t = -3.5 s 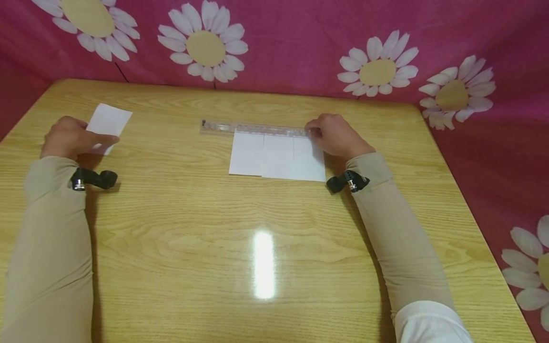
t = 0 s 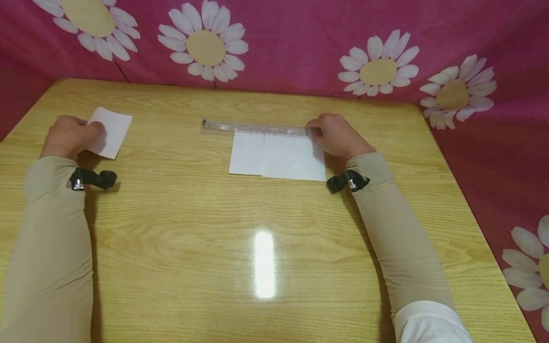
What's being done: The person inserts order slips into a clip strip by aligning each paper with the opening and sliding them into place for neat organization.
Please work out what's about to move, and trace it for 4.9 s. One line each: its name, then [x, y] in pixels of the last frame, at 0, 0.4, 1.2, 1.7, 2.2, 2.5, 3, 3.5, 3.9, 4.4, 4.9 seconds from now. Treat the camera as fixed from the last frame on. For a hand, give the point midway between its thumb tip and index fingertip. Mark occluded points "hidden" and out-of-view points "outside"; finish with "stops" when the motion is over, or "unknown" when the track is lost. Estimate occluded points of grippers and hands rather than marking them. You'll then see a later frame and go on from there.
white paper order slip: [107, 132] [110, 129] [123, 130] [139, 129] [150, 130] [155, 131] [161, 132] [167, 132] [170, 132] [173, 132] [176, 132]
left hand: [103, 129] [109, 131] [123, 131] [142, 135] [153, 132] [159, 133] [165, 135] [171, 134] [173, 132] [176, 132] [179, 133]

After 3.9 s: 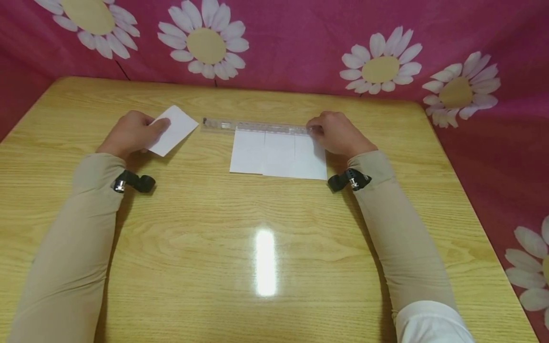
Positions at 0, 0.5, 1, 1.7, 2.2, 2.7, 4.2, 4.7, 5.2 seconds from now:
white paper order slip: [171, 131] [173, 131] [177, 130] [180, 133] [184, 134] [187, 137] [201, 140] [202, 140] [205, 139]
left hand: [174, 131] [177, 130] [180, 131] [183, 133] [186, 134] [190, 139] [204, 143] [206, 143] [208, 146]

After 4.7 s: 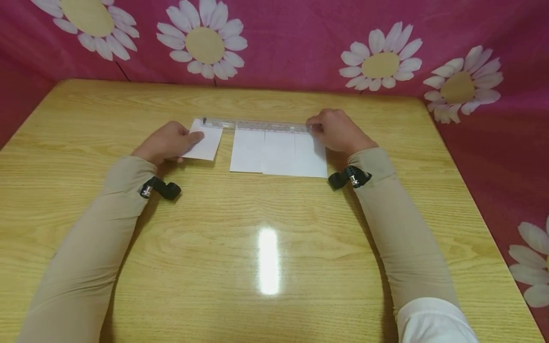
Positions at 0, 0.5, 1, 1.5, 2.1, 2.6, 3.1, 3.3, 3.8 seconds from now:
white paper order slip: [202, 140] [205, 139] [209, 139] [213, 140] [216, 141] [217, 143] [216, 143] [215, 147] [216, 149]
left hand: [206, 143] [208, 145] [212, 145] [214, 146] [216, 146] [218, 147] [218, 147] [214, 150] [209, 152]

